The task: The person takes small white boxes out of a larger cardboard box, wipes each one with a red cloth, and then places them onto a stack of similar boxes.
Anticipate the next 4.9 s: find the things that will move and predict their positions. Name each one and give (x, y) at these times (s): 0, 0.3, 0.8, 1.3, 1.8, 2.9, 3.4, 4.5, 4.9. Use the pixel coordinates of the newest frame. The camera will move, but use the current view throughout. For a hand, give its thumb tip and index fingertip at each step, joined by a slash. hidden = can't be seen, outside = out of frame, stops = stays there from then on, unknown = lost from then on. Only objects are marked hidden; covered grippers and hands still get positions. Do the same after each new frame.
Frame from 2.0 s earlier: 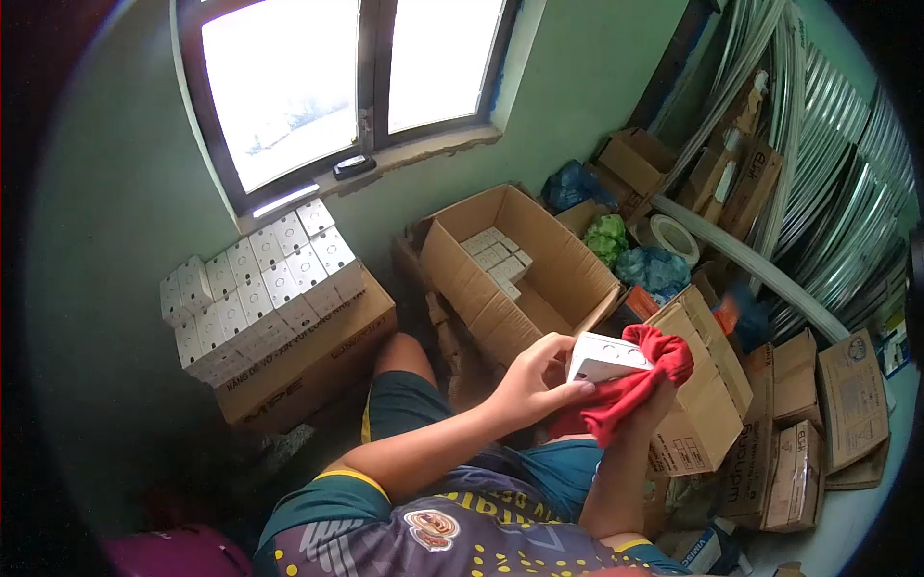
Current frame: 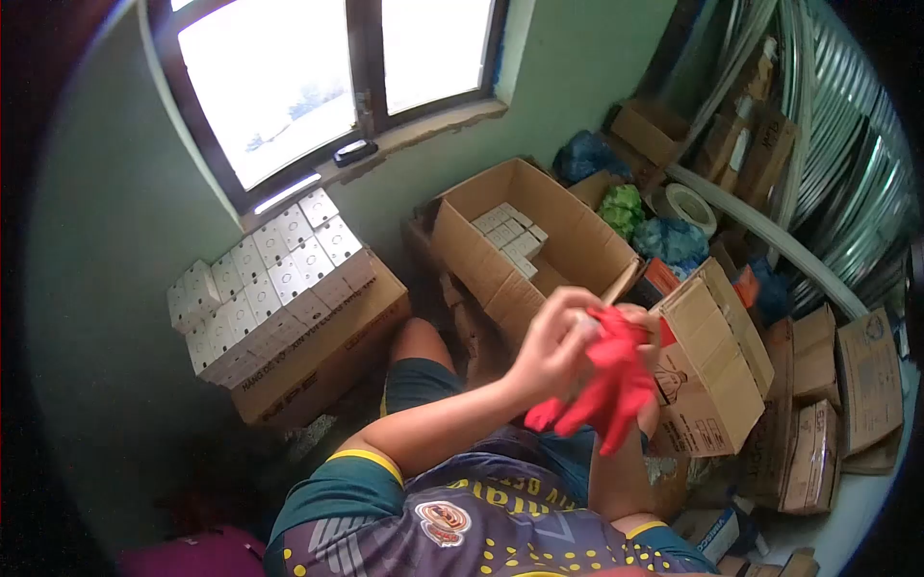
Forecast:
red cloth: (609, 378) (601, 365) (571, 362) (545, 337) (538, 290) (549, 327) (668, 322) (693, 349) (690, 351)
small white plastic box: (585, 327) (577, 312) (560, 282) (515, 279) (505, 303) (523, 280) (398, 260) (224, 269) (225, 271)
left hand: (587, 315)/(592, 293) (606, 340)/(622, 310) (568, 299)/(553, 250) (513, 328)/(503, 222) (540, 346)/(510, 239) (541, 348)/(562, 250) (385, 288)/(424, 212) (224, 293)/(223, 245) (225, 294)/(224, 246)
right hand: (606, 325)/(613, 319) (660, 331)/(637, 322) (594, 310)/(591, 303) (567, 285)/(562, 276) (546, 267)/(540, 246) (564, 292)/(568, 273) (730, 309)/(730, 300) (731, 346)/(739, 359) (730, 345)/(739, 358)

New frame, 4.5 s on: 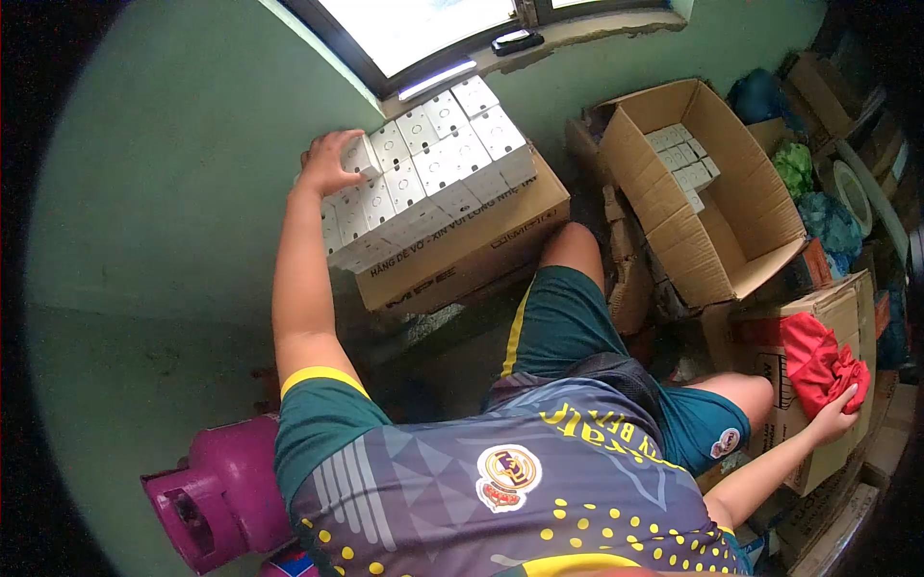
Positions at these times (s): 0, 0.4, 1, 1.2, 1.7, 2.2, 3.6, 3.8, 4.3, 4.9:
red cloth: (823, 364) (821, 365) (822, 366) (821, 368) (818, 366) (822, 370) (831, 364) (837, 362) (818, 362) (792, 326)
small white plastic box: (693, 201) (693, 201) (693, 201) (693, 201) (693, 201) (693, 201) (681, 225) (694, 219) (756, 189) (761, 283)
left hand: (358, 181)/(359, 132) (359, 182)/(360, 133) (366, 178)/(356, 126) (414, 208)/(436, 116) (623, 573)/(705, 531) (812, 452)/(806, 457) (698, 216)/(697, 212) (707, 215)/(711, 208) (751, 206)/(767, 164) (768, 307)/(775, 222)
right hand: (854, 383)/(852, 400) (854, 383)/(853, 399) (853, 385)/(853, 399) (854, 386)/(855, 395) (852, 390)/(853, 398) (855, 389)/(860, 395) (852, 385)/(864, 391) (845, 374)/(870, 380) (827, 379)/(860, 368) (762, 328)/(799, 284)

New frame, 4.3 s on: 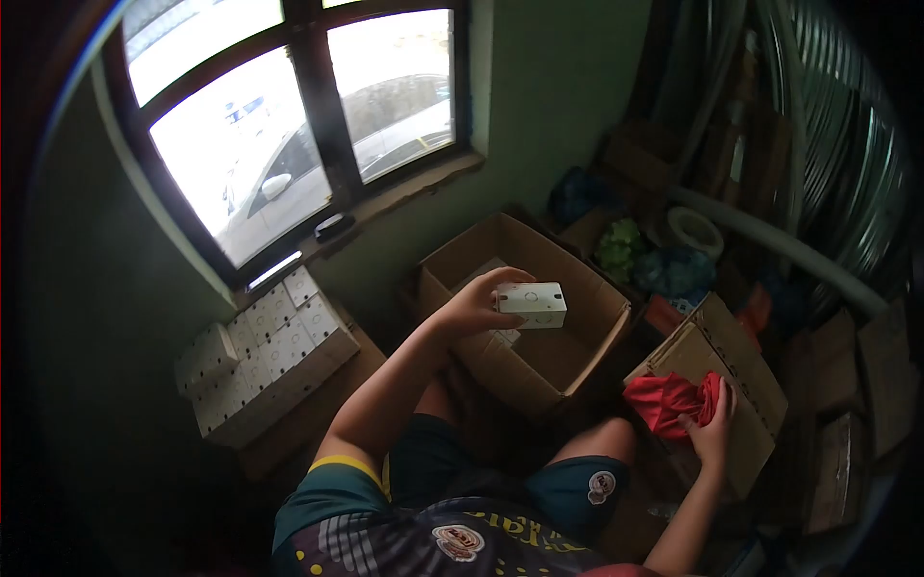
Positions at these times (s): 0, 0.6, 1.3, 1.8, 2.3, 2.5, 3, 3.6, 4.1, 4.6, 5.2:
red cloth: (673, 402) (576, 408) (546, 448) (604, 433) (610, 434) (579, 439) (589, 428) (608, 389) (611, 393) (553, 387) (570, 418)
small white plastic box: (531, 304) (524, 391) (522, 400) (548, 415) (536, 385) (543, 400) (542, 407) (548, 420) (555, 406) (526, 409) (546, 415)
left hand: (521, 325)/(533, 279) (506, 414)/(494, 346) (501, 377)/(508, 368) (532, 406)/(521, 382) (510, 365)/(522, 362) (535, 394)/(534, 377) (530, 397)/(525, 377) (534, 401)/(530, 389) (550, 392)/(544, 376) (526, 394)/(526, 372) (535, 395)/(556, 381)
right hand: (690, 410)/(723, 379) (540, 424)/(575, 371) (493, 480)/(570, 406) (621, 479)/(618, 400) (601, 447)/(639, 413) (542, 461)/(613, 418) (558, 455)/(612, 414) (625, 394)/(627, 375) (578, 410)/(623, 376) (540, 431)/(564, 383) (548, 440)/(583, 401)

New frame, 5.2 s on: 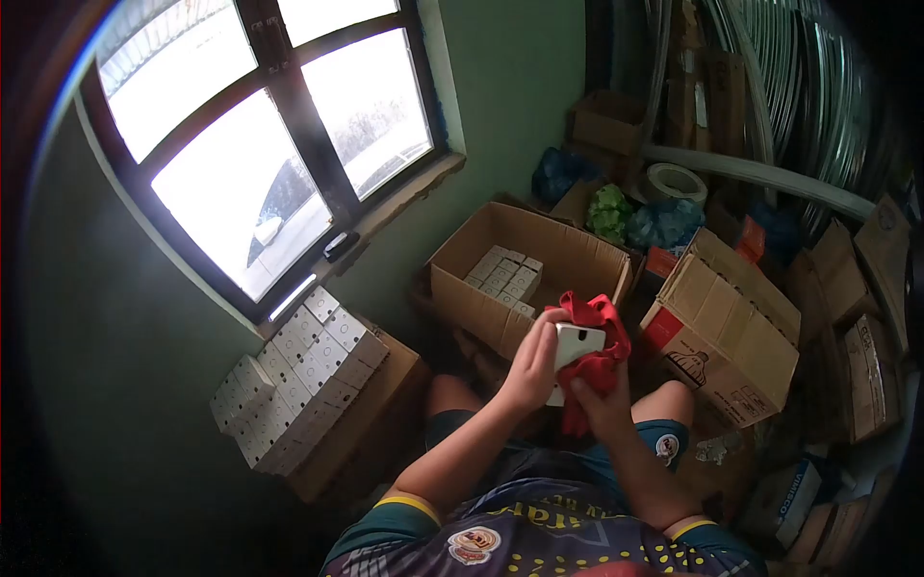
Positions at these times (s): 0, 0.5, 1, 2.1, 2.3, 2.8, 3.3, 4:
red cloth: (596, 349) (601, 349) (631, 329) (619, 341) (621, 355) (622, 349) (631, 343) (621, 348)
small white plastic box: (575, 353) (575, 399) (579, 344) (572, 353) (575, 365) (569, 357) (582, 334) (599, 333)
left hand: (560, 329)/(575, 316) (542, 357)/(558, 331) (556, 339)/(559, 323) (574, 338)/(579, 332) (573, 340)/(580, 336) (562, 353)/(553, 336) (593, 350)/(564, 318) (565, 329)/(579, 315)
right hand: (582, 373)/(604, 333) (603, 362)/(612, 335) (603, 367)/(646, 337) (633, 349)/(634, 332) (625, 346)/(629, 327) (604, 367)/(624, 337) (617, 366)/(623, 340) (593, 376)/(628, 340)

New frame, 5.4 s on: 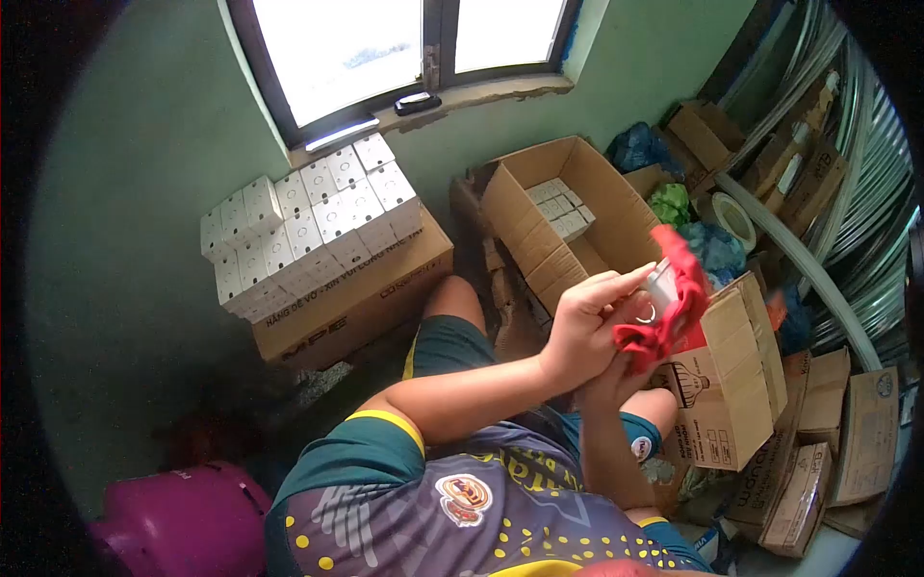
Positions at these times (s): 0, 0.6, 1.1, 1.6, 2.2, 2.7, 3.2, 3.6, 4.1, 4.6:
red cloth: (673, 303) (703, 331) (642, 349) (632, 350) (752, 371) (745, 388) (744, 388) (744, 387) (743, 381) (740, 379)
small white plastic box: (660, 293) (654, 344) (621, 316) (625, 314) (408, 158) (299, 177) (293, 187) stops
left hand: (644, 312)/(659, 276) (641, 363)/(663, 347) (611, 286)/(623, 264) (597, 337)/(674, 306) (407, 187)/(441, 121) (301, 195)/(310, 141) (292, 201)/(303, 163) (290, 203)/(300, 172) (292, 206)/(301, 169) (291, 205)/(300, 160)
right hand: (646, 342)/(681, 323) (715, 365)/(715, 325) (635, 352)/(651, 304) (627, 333)/(650, 297) (768, 368)/(769, 365) (757, 380)/(763, 385) (755, 381)/(763, 386) (755, 380)/(764, 387) (752, 370)/(763, 379) (746, 371)/(760, 378)

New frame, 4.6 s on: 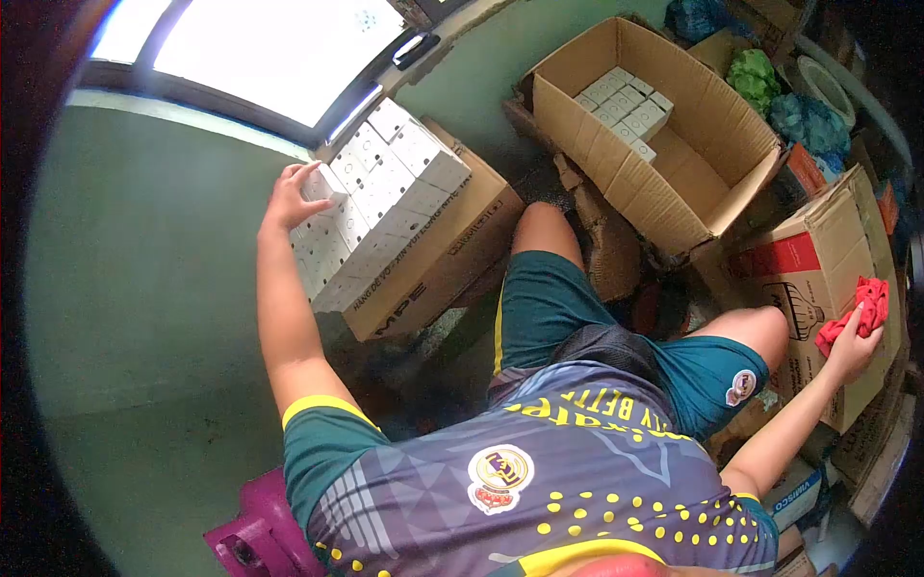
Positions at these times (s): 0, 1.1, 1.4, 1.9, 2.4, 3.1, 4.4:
red cloth: (856, 313) (854, 312) (854, 312) (847, 277) (848, 247) (856, 239) (735, 162)
small white plastic box: (642, 150) (642, 150) (642, 150) (642, 150) (642, 150) (640, 173) (759, 239)
left hand: (327, 206)/(318, 163) (303, 245)/(278, 193) (300, 252)/(269, 203) (451, 158)/(429, 104) (670, 156)/(662, 154) (648, 174)/(640, 149) (729, 284)/(755, 198)
right hand: (862, 305)/(877, 315) (861, 303)/(880, 311) (859, 302)/(875, 311) (843, 260)/(862, 250) (848, 252)/(851, 245) (855, 242)/(856, 236) (802, 253)/(781, 207)

